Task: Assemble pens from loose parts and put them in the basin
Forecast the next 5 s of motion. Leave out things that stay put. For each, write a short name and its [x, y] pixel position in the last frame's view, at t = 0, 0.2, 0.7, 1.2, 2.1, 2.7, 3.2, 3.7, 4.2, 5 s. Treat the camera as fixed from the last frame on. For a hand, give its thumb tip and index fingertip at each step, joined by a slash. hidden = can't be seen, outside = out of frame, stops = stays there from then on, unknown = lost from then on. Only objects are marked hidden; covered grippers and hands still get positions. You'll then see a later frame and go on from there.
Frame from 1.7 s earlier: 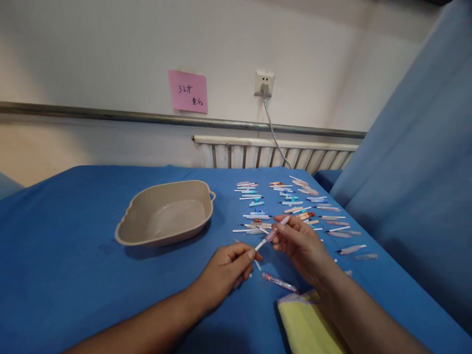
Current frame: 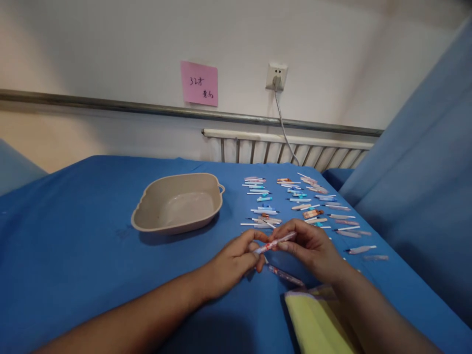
lavender pen grip with white ink cartridge: [257, 253] [258, 253] [255, 253] [252, 249] [253, 254] [250, 252] [254, 250] [253, 252] [254, 256] [238, 214]
pink patterned pen barrel: [280, 241] [280, 241] [282, 242] [276, 241] [276, 248] [274, 245] [273, 247] [272, 247] [274, 247] [266, 237]
left hand: [264, 254]/[271, 244] [264, 258]/[272, 247] [264, 256]/[269, 241] [260, 253]/[266, 249] [261, 261]/[266, 253] [263, 255]/[265, 257] [265, 254]/[263, 258] [262, 257]/[261, 249] [255, 264]/[266, 253] [251, 218]/[250, 217]
right hand: [279, 245]/[277, 242] [280, 244]/[277, 242] [278, 246]/[282, 246] [276, 244]/[275, 242] [272, 247]/[283, 262] [274, 247]/[273, 245] [271, 254]/[270, 240] [272, 246]/[279, 257] [279, 238]/[281, 249] [264, 243]/[266, 249]

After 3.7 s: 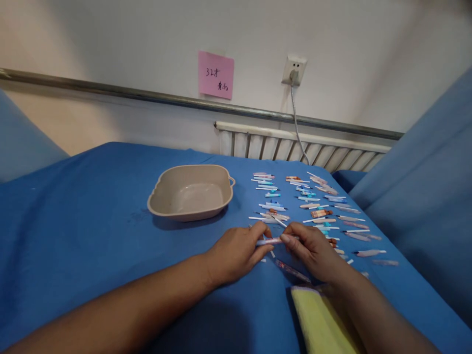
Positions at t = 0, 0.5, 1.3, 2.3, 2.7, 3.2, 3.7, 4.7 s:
lavender pen grip with white ink cartridge: [261, 243] [263, 246] [250, 205] [253, 210] [253, 211] [254, 212] [257, 214] [259, 225]
pink patterned pen barrel: [280, 240] [282, 240] [277, 229] [282, 235] [282, 235] [278, 234] [280, 233] hidden
left hand: [271, 249]/[269, 241] [265, 254]/[275, 244] [265, 209]/[262, 208] [270, 219]/[268, 218] [271, 221]/[269, 219] [271, 221]/[267, 216] [272, 225]/[268, 218] [273, 231]/[268, 230]
right hand: [282, 238]/[287, 249] [289, 231]/[289, 242] [274, 235]/[275, 240] [275, 238]/[274, 240] [277, 239]/[275, 242] [277, 237]/[274, 240] [278, 228]/[275, 236] [280, 233]/[282, 236]

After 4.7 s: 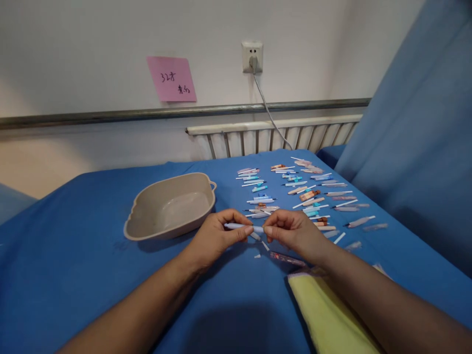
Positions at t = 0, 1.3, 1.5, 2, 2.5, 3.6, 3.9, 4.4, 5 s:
lavender pen grip with white ink cartridge: [241, 227] [261, 250] [253, 249] [247, 246] [252, 253] [251, 247] [246, 245] [243, 245] [245, 250]
pink patterned pen barrel: hidden hidden hidden hidden hidden [272, 233] [268, 236] [264, 238] [265, 245]
left hand: [256, 230]/[252, 229] [266, 255]/[253, 253] [266, 259]/[254, 248] [260, 245]/[248, 251] [267, 256]/[255, 257] [260, 248]/[264, 251] [263, 249]/[268, 246] [260, 246]/[259, 255] [257, 253]/[254, 258]
right hand: [264, 230]/[266, 233] [275, 250]/[276, 250] [272, 250]/[273, 251] [268, 246]/[266, 246] [269, 254]/[268, 253] [270, 230]/[270, 228] [261, 236]/[262, 234] [261, 244]/[261, 241] [262, 247]/[268, 249]

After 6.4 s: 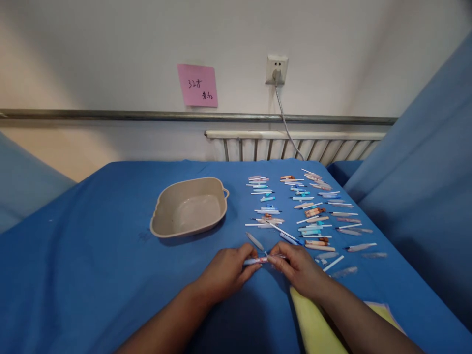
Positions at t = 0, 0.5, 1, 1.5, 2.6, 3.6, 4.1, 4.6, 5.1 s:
lavender pen grip with white ink cartridge: [251, 262] [251, 260] [253, 264] [252, 265] [243, 247] [239, 238] [240, 240] [251, 243] [248, 247]
pink patterned pen barrel: [270, 259] [271, 256] [271, 260] [272, 260] [263, 237] [250, 222] [252, 225] [264, 232] [268, 232]
yellow cloth: [330, 325] [330, 325] [330, 325] [330, 325] [330, 325] [320, 347] [289, 326] stops
left hand: [258, 267]/[256, 262] [256, 266]/[257, 264] [260, 268]/[259, 268] [260, 270]/[257, 271] [254, 247]/[251, 255] [246, 236]/[242, 240] [248, 237]/[245, 241] [256, 244]/[252, 249] [254, 254]/[255, 239]
right hand: [269, 258]/[271, 264] [272, 254]/[274, 261] [270, 257]/[272, 264] [266, 263]/[271, 267] [300, 223]/[299, 228] [287, 338]/[272, 315] [261, 229]/[265, 231] [255, 238]/[259, 238] [259, 234]/[261, 238]

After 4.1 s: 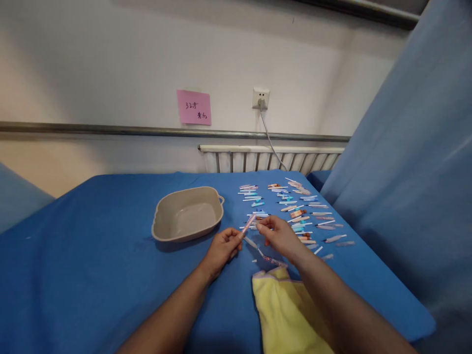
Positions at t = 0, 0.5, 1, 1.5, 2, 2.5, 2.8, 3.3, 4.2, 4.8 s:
lavender pen grip with white ink cartridge: [239, 238] [248, 239] [246, 243] [247, 236] [239, 233] [244, 237] [245, 240] [249, 244] [244, 263] [247, 254]
pink patterned pen barrel: [249, 224] [259, 229] [262, 229] [265, 225] [265, 225] [259, 236] [257, 240] [259, 231] [259, 239] [260, 237]
left hand: [246, 234]/[243, 239] [253, 239]/[249, 246] [251, 248]/[251, 237] [250, 237]/[244, 247] [243, 235]/[238, 234] [249, 243]/[251, 238] [250, 246]/[259, 240] [252, 240]/[253, 255] [254, 249]/[257, 247] [255, 249]/[255, 245]
right hand: [256, 225]/[260, 228] [252, 233]/[254, 235] [255, 230]/[256, 235] [262, 224]/[260, 227] [261, 226]/[261, 226] [256, 238]/[252, 236] [254, 243]/[250, 240] [253, 236]/[255, 238] [265, 226]/[261, 227] [262, 228]/[259, 229]

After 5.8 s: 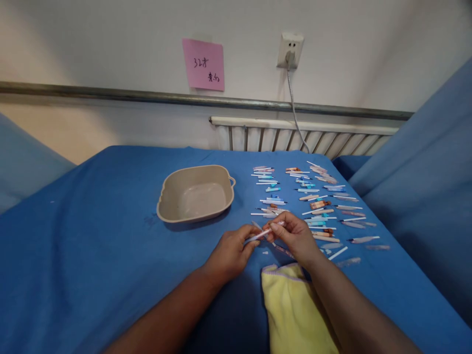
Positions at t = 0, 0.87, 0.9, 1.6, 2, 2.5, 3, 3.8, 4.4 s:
lavender pen grip with white ink cartridge: [251, 239] [247, 224] [241, 232] [256, 224] [254, 224] [255, 226] [258, 230] [256, 226] [259, 223]
pink patterned pen barrel: [272, 228] [255, 207] [247, 204] [235, 207] stops
left hand: [259, 243]/[265, 236] [253, 220]/[255, 226] [249, 216]/[252, 221] [246, 213]/[246, 213] [247, 214]/[247, 214] [248, 215]/[247, 214] [250, 216]/[251, 214] [248, 214]/[248, 213] [245, 214]/[246, 212]
right hand: [271, 225]/[273, 228] [267, 223]/[268, 226] [267, 223]/[267, 226] [262, 231]/[262, 235] [260, 226]/[262, 232] [263, 222]/[260, 235] [265, 220]/[258, 238] [259, 227]/[263, 235] [265, 224]/[266, 235]

